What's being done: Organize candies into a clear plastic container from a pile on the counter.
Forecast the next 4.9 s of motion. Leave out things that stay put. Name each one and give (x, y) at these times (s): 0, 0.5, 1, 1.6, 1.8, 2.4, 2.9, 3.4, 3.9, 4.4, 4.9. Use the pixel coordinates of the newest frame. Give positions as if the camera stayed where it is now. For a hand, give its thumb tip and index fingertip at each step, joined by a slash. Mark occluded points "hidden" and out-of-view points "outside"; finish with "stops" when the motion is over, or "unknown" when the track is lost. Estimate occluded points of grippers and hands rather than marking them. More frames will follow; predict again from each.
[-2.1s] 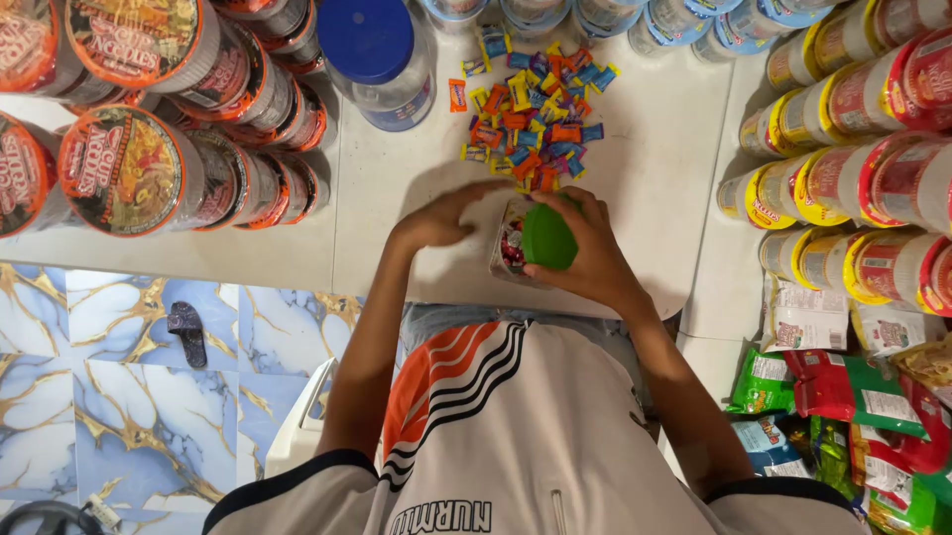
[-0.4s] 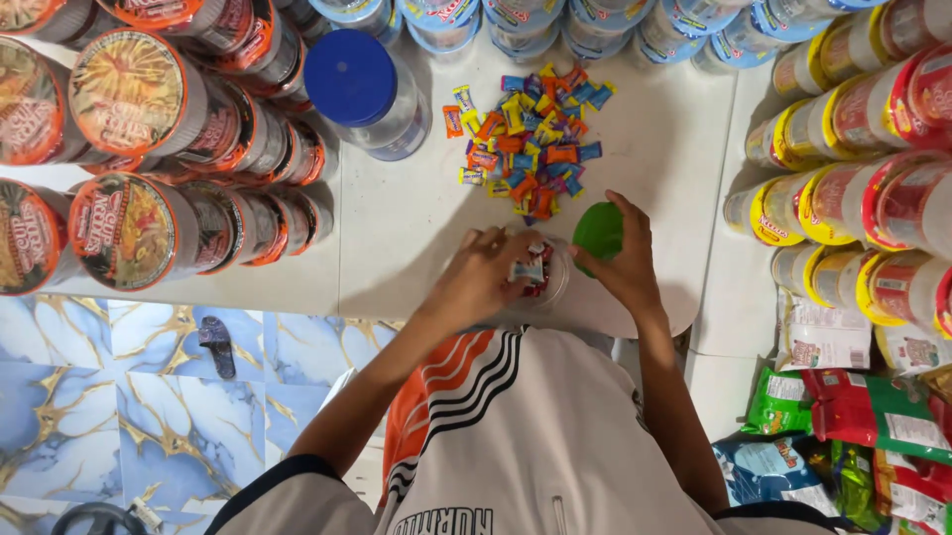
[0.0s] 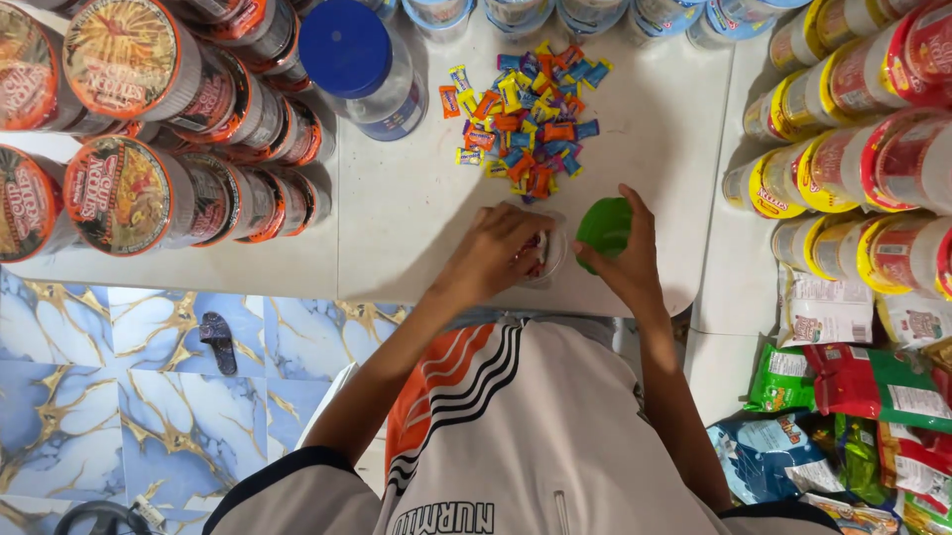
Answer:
green round lid: (604, 233) (513, 263) (501, 277) (496, 323) (466, 293) (421, 290) (400, 253) (278, 184) (160, 122) (161, 48) outside
small clear jar of red candies: (531, 248) (504, 266) (494, 283) (480, 337) (454, 310) (402, 311) (382, 276) (263, 197) (143, 140) (141, 63) outside
left hand: (536, 260)/(552, 223) (503, 312)/(505, 224) (506, 318)/(491, 241) (490, 379)/(471, 298) (474, 350)/(431, 279) (420, 349)/(367, 281) (392, 319)/(322, 247) (278, 229)/(179, 163) (164, 163)/(26, 117) (99, 103)/outside (61, 82)/(2, 50)
right hand: (576, 248)/(622, 187) (504, 311)/(487, 246) (505, 330)/(464, 276) (503, 376)/(438, 358) (454, 349)/(408, 300) (379, 345)/(354, 294) (359, 275)/(359, 228) (232, 226)/(159, 172) (78, 152)/(22, 79) (58, 86)/outside (34, 1)/outside

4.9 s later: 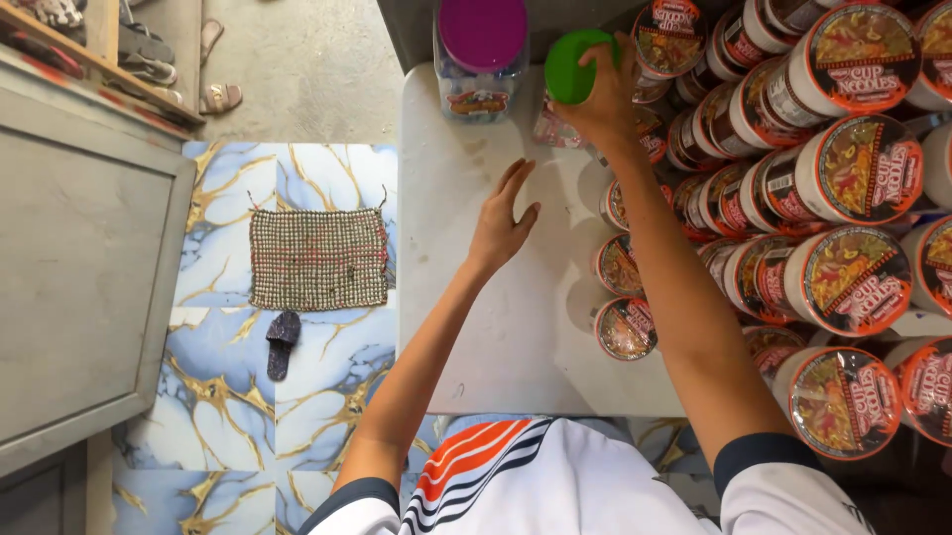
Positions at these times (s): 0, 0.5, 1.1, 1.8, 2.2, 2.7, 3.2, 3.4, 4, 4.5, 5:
green round lid: (582, 68) (536, 67) (867, 6) (867, 6) (867, 6) (867, 6) (867, 6) (867, 6) hidden hidden hidden
small clear jar of red candies: (571, 101) (528, 101) (819, 46) (819, 46) (819, 46) (819, 46) (819, 46) (819, 46) hidden hidden hidden
blue round lid: outside outside outside outside outside outside outside outside outside outside (734, 504)
tall clear jar with blue label: outside outside outside outside outside outside outside outside outside outside (723, 526)
left hand: (536, 206)/(529, 160) (518, 196)/(517, 149) (571, 227)/(588, 218) (616, 378)/(635, 374) (706, 465)/(743, 450) (740, 489)/(791, 468) (750, 464)/(786, 429) (771, 493)/(814, 448) outside outside/(750, 499) outside/(736, 485)
right hand: (553, 104)/(585, 58) (515, 102)/(542, 64) (592, 242)/(604, 234) (634, 392)/(642, 381) (747, 497)/(764, 487) (833, 532)/(864, 525) (842, 444)/(943, 449) (821, 475)/(901, 461) outside outside/(795, 529) (743, 512)/(757, 487)

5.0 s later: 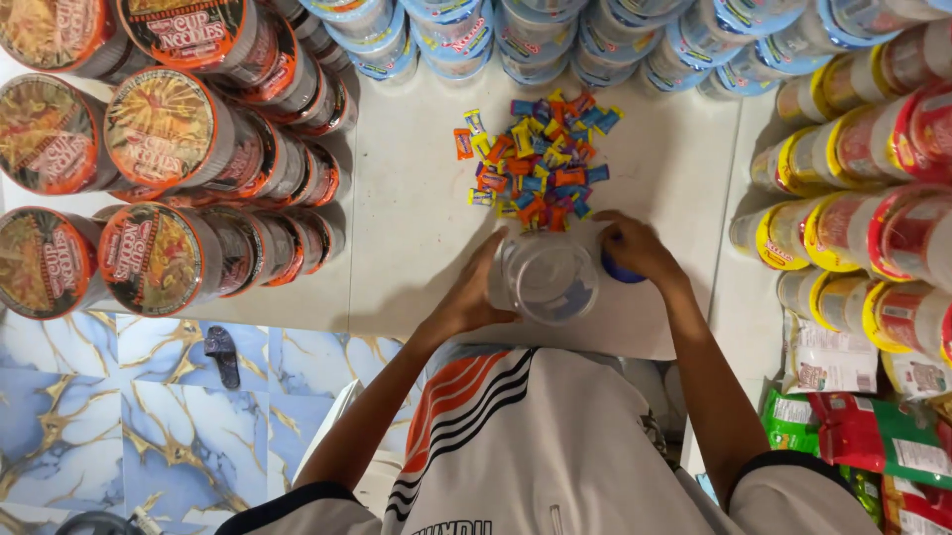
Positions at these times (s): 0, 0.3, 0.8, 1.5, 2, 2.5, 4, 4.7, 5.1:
blue wrapped candy: hidden hidden hidden hidden (476, 165) (514, 253) hidden hidden hidden
blue wrapped candy: hidden hidden (596, 93) (602, 95) (607, 139) (578, 248) hidden hidden hidden
left hand: (519, 325)/(498, 232) (509, 287)/(510, 212) (470, 190)/(478, 154) (512, 103)/(507, 87) (499, 159)/(492, 137) (521, 268)/(518, 245) (502, 204)/(502, 179) (519, 190)/(522, 163) (513, 184)/(513, 160)
right hand: (602, 246)/(598, 214) (563, 254)/(550, 224) (586, 158)/(577, 144) (594, 114)/(604, 83) (595, 147)/(609, 136) (576, 256)/(583, 244) (594, 227)/(602, 211) (531, 149)/(543, 124) (564, 150)/(579, 129)

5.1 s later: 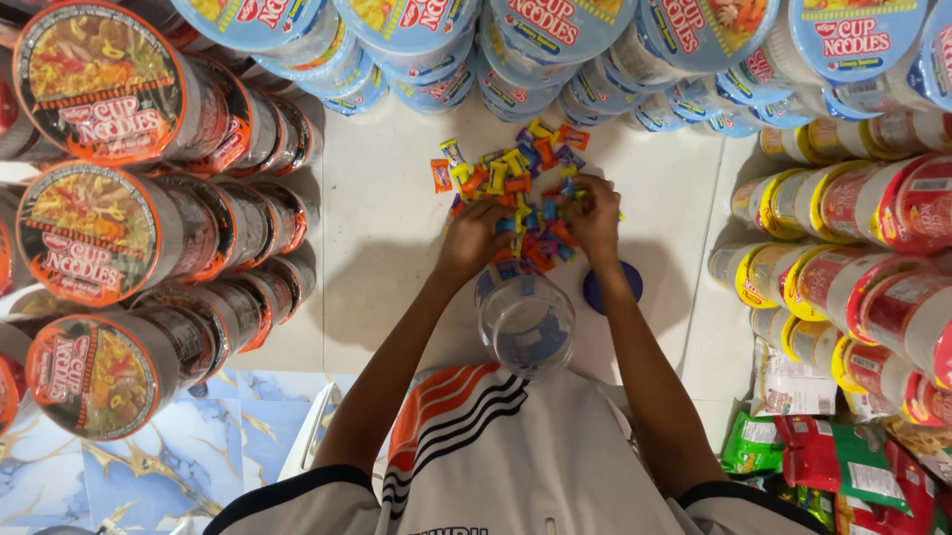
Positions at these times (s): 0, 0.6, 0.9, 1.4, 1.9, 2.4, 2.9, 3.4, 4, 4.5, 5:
blue candy with yellow ends: (512, 224) (527, 347) hidden hidden hidden hidden hidden hidden hidden hidden hidden
blue wrapped candy: (574, 192) (637, 292) (596, 348) hidden hidden hidden hidden hidden hidden hidden hidden
blue wrapped candy: hidden hidden hidden hidden hidden hidden hidden hidden (483, 283) (537, 394) hidden
left hand: (509, 240)/(510, 216) (534, 354)/(523, 330) (526, 378)/(530, 360) (511, 359)/(517, 345) (456, 227)/(462, 213) (468, 170)/(445, 176) (473, 188)/(463, 173) (528, 237)/(533, 229) (511, 280)/(509, 260) (531, 403)/(539, 385) (522, 243)/(530, 234)
right hand: (559, 200)/(574, 181) (621, 301)/(637, 288) (589, 362)/(601, 339) (546, 389)/(558, 361) (590, 243)/(587, 234) (535, 173)/(523, 142) (560, 227)/(564, 200) (595, 279)/(609, 256) (568, 394)/(585, 373) (563, 380)/(569, 358) (599, 267)/(598, 249)

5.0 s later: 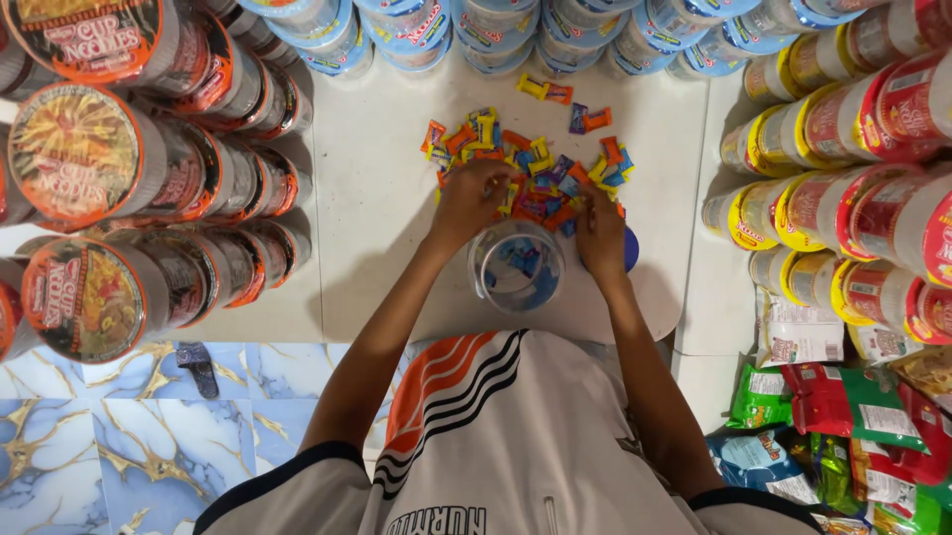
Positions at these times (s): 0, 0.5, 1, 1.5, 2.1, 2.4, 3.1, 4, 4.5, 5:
blue wrapped candy: hidden hidden (589, 200) (591, 225) (513, 332) hidden hidden hidden hidden hidden
light blue wrapped candy: hidden hidden hidden hidden hidden hidden (459, 185) (443, 196) (442, 233) (503, 345)
blue wrapped candy: hidden hidden hidden hidden hidden hidden hidden hidden (520, 180) (582, 267)
left hand: (502, 178)/(509, 169) (561, 170)/(557, 154) (559, 179)/(558, 160) (504, 235)/(499, 212) (474, 327)/(478, 308) (446, 271)/(448, 253) (479, 193)/(447, 170) (446, 211)/(434, 192) (445, 249)/(434, 231) (501, 355)/(492, 330)
right hand: (585, 207)/(582, 190) (567, 192)/(580, 169) (582, 212)/(578, 191) (582, 240)/(593, 217) (510, 348)/(511, 320) (513, 335)/(512, 300) (476, 183)/(464, 161) (496, 150)/(499, 124) (522, 192)/(516, 174) (575, 277)/(577, 257)

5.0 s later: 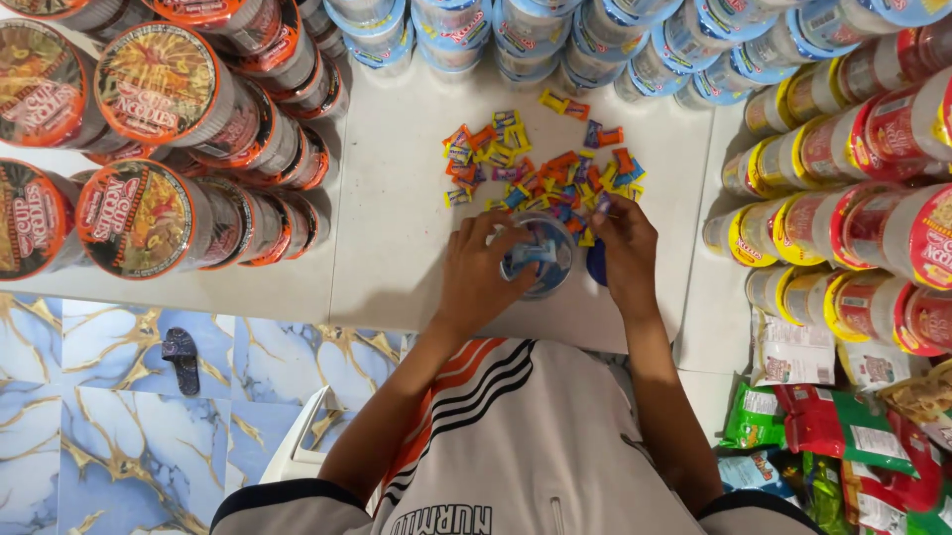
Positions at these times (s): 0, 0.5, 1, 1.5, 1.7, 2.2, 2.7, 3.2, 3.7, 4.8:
blue wrapped candy: (602, 208) (556, 264) hidden hidden hidden hidden hidden hidden hidden hidden
blue wrapped candy: hidden hidden hidden hidden hidden hidden hidden (489, 159) (531, 240) hidden
blue wrapped candy: hidden hidden hidden hidden hidden hidden hidden (591, 163) (593, 233) hidden
left hand: (529, 266)/(523, 238) (536, 252)/(521, 215) (508, 175)/(509, 166) (520, 167)/(517, 158) (520, 150)/(524, 132) (543, 158)/(528, 124) (534, 162)/(535, 143) (518, 159)/(515, 136) (529, 258)/(537, 223) (491, 194)/(496, 180)
right hand: (596, 216)/(598, 200) (554, 281)/(583, 242) (620, 202)/(644, 175) (559, 168)/(569, 139) (536, 169)/(547, 128) (566, 148)/(560, 113) (559, 158)/(557, 141) (590, 175)/(589, 158) (590, 241)/(597, 221) (563, 230)/(590, 192)

